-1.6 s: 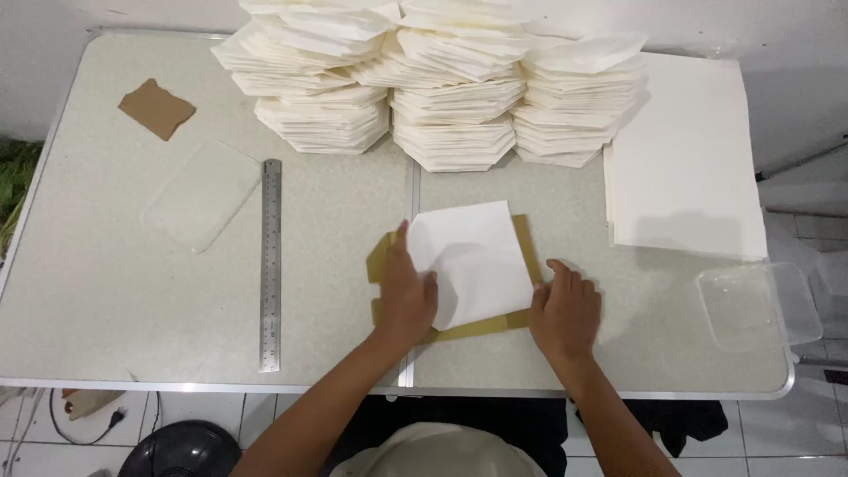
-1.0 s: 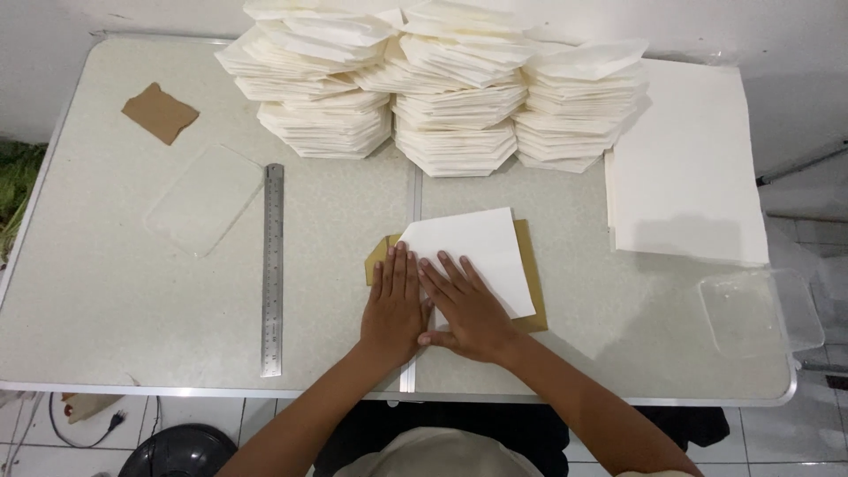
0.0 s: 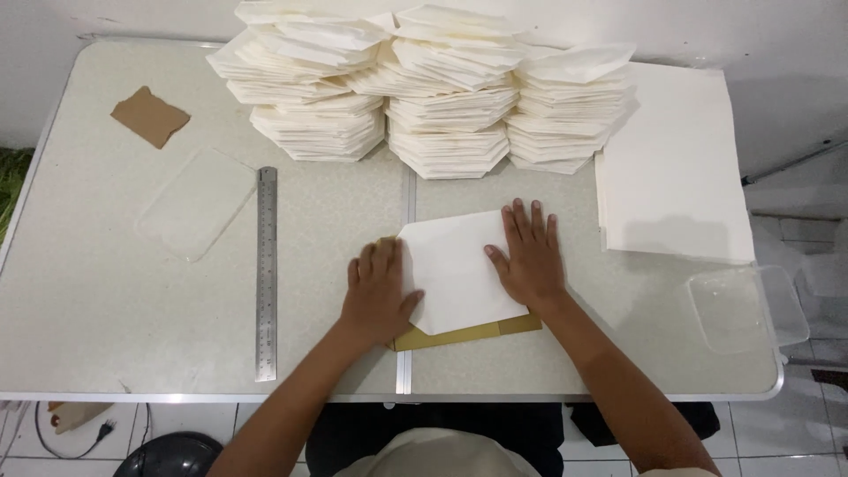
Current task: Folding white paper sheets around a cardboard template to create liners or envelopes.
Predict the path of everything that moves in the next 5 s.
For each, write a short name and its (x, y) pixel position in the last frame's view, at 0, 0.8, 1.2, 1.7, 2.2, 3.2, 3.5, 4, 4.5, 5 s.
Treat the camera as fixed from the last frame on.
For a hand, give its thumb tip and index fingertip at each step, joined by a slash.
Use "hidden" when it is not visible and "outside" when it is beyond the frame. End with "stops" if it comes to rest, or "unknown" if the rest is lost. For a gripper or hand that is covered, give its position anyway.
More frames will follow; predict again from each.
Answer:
folded white paper liner: (464, 272) (467, 270) (463, 268) (472, 273) (460, 272) (456, 87) outside (295, 19) (314, 15) (314, 15)
left hand: (421, 293)/(400, 244) (457, 264)/(455, 253) (442, 274)/(448, 267) (447, 294)/(450, 289) (455, 316)/(461, 313) (390, 233)/(381, 201) (433, 255)/(425, 223) (436, 256)/(426, 230) (431, 261)/(424, 234) (428, 259)/(423, 228)
right hand: (487, 245)/(506, 209) (478, 255)/(473, 254) (475, 288)/(473, 281) (501, 290)/(498, 290) (486, 307)/(482, 308) (551, 76)/(547, 75) outside (332, 25)/outside (491, 83)/(479, 48) (607, 223)/(642, 205)

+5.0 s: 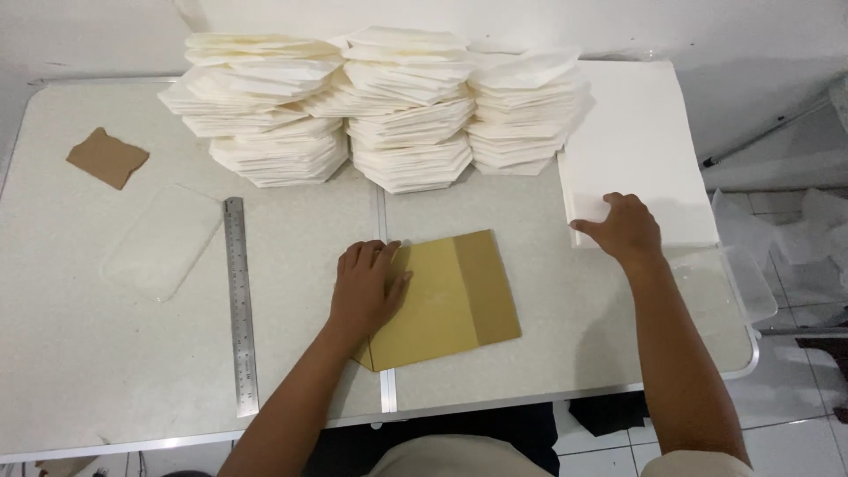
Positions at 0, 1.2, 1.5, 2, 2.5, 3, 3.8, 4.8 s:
yellow-brown cardboard template: (424, 299) (424, 299) (424, 299) (424, 299) (428, 302) (363, 350) stops
white paper sheet: hidden hidden hidden (667, 183) (628, 239) (480, 323) (475, 320) (473, 323)
white paper sheet: (633, 151) (640, 154) (642, 155) (670, 158) (641, 224) (512, 320) (497, 305) (500, 329)
left hand: (405, 276)/(398, 244) (405, 277)/(399, 249) (404, 276)/(400, 252) (407, 277)/(400, 253) (426, 294)/(422, 283) (485, 356)/(447, 344) (465, 346)/(448, 345) (465, 346)/(451, 349)
right hand: (578, 222)/(609, 201) (585, 223)/(607, 210) (591, 228)/(604, 215) (684, 172)/(672, 175) (612, 231)/(621, 245) (456, 324)/(471, 315) (446, 328)/(461, 314) (438, 331)/(458, 320)

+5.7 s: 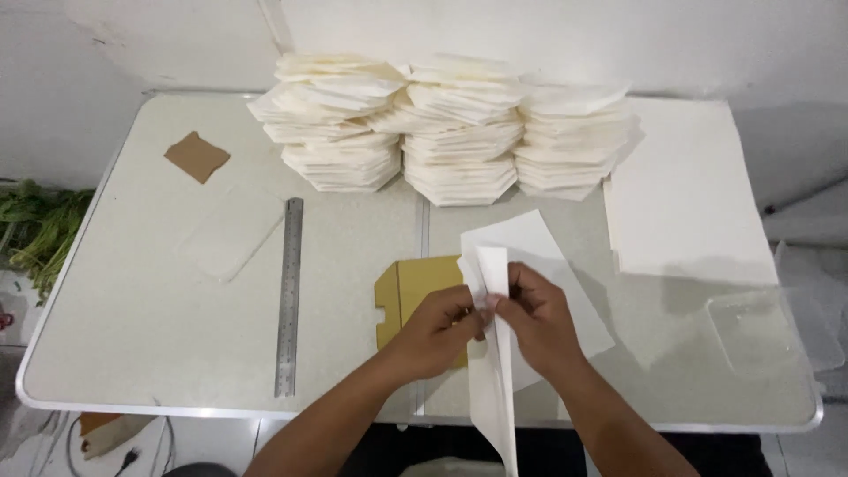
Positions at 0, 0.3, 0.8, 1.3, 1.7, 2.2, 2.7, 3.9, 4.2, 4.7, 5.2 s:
yellow-brown cardboard template: (450, 302) (450, 302) (450, 302) (450, 302) (450, 302) (450, 302) (450, 302) (450, 302) (500, 309) (554, 283) (517, 283)
white paper sheet: (488, 325) (451, 326) (492, 296) (495, 292) (494, 293) (496, 294) (497, 295) (387, 294) (377, 305) (398, 306) (473, 321)
white paper sheet: (533, 298) (542, 334) (614, 281) (674, 236) (715, 206) (695, 197) (685, 190) stops
left hand: (482, 316)/(499, 323) (409, 295)/(424, 289) (388, 279)/(403, 279) (385, 282)/(402, 279) (388, 282)/(405, 280) (392, 282)/(407, 280) (393, 283)/(408, 281) (300, 278)/(265, 251) (411, 316)/(385, 269) (444, 333)/(422, 281) (518, 358)/(501, 299)
right hand: (491, 297)/(496, 308) (576, 264)/(580, 265) unknown

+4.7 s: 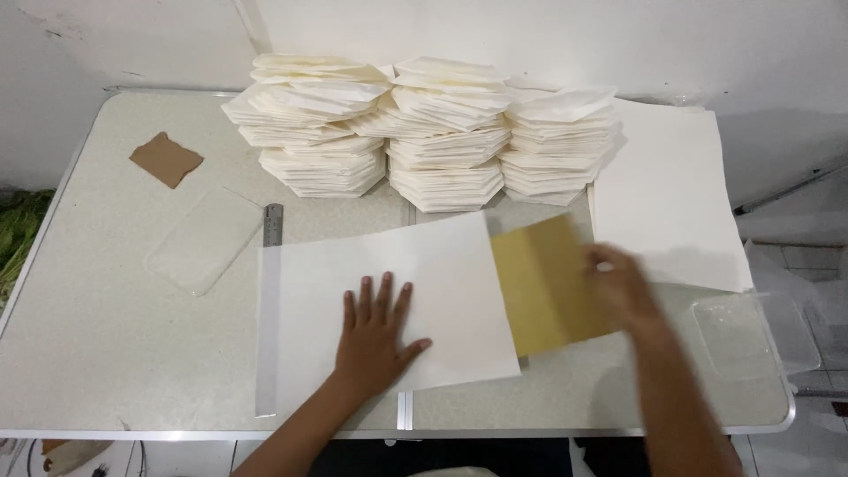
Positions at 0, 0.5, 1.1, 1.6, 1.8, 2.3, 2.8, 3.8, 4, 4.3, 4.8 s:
yellow-brown cardboard template: (543, 288) (505, 288) (461, 288) (449, 299) (450, 298) (451, 294) (454, 291) (453, 269) stops
white paper sheet: (384, 313) (462, 328) (452, 333) (452, 333) (452, 333) (452, 333) (452, 333) (452, 333) (452, 333) (450, 331) (458, 329)
left hand: (431, 338)/(408, 285) (505, 362)/(489, 304) (466, 415)/(467, 375) (447, 378)/(413, 317) (447, 379)/(410, 317) (444, 375)/(409, 312) (442, 376)/(406, 312) (435, 372)/(406, 311) (391, 311)/(350, 258) (391, 303)/(353, 253) (351, 317)/(347, 328)

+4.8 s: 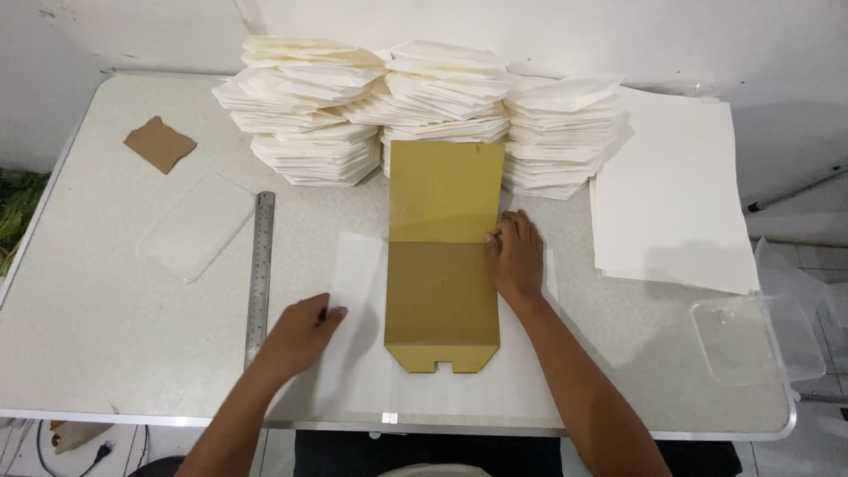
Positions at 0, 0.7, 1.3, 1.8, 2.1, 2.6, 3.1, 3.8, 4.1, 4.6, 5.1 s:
left hand: (338, 309)/(336, 320) (441, 327)/(438, 325) (446, 333)/(444, 316) (446, 327)/(443, 321) (447, 325)/(445, 319) (454, 307)/(457, 283) (470, 306)/(468, 267) (424, 315)/(415, 273) (440, 312)/(426, 272) (448, 302)/(448, 265) (443, 331)/(447, 289)

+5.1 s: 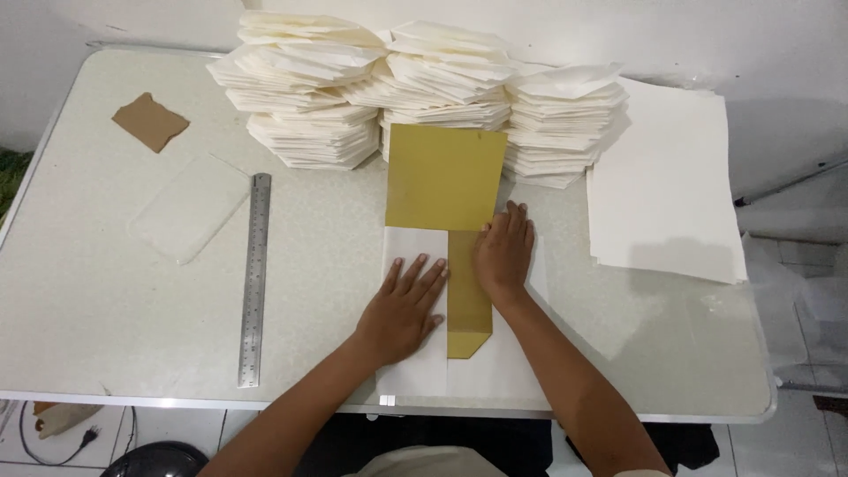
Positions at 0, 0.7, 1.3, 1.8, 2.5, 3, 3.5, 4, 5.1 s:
yellow-brown cardboard template: (450, 240) (430, 233) stops
left hand: (443, 317)/(447, 276) (438, 365)/(451, 318) (424, 340)/(452, 335) (439, 304)/(435, 262) (438, 303)/(436, 262) (439, 303)/(436, 262) (438, 303)/(436, 263) (448, 319)/(444, 266) (451, 319)/(455, 276)
right hand: (489, 227)/(494, 223) (428, 257)/(421, 226) (429, 254)/(423, 222) (468, 257)/(504, 218) (493, 280)/(546, 243) (499, 279)/(513, 233) (443, 284)/(439, 258) (444, 292)/(437, 275) (458, 256)/(450, 237)

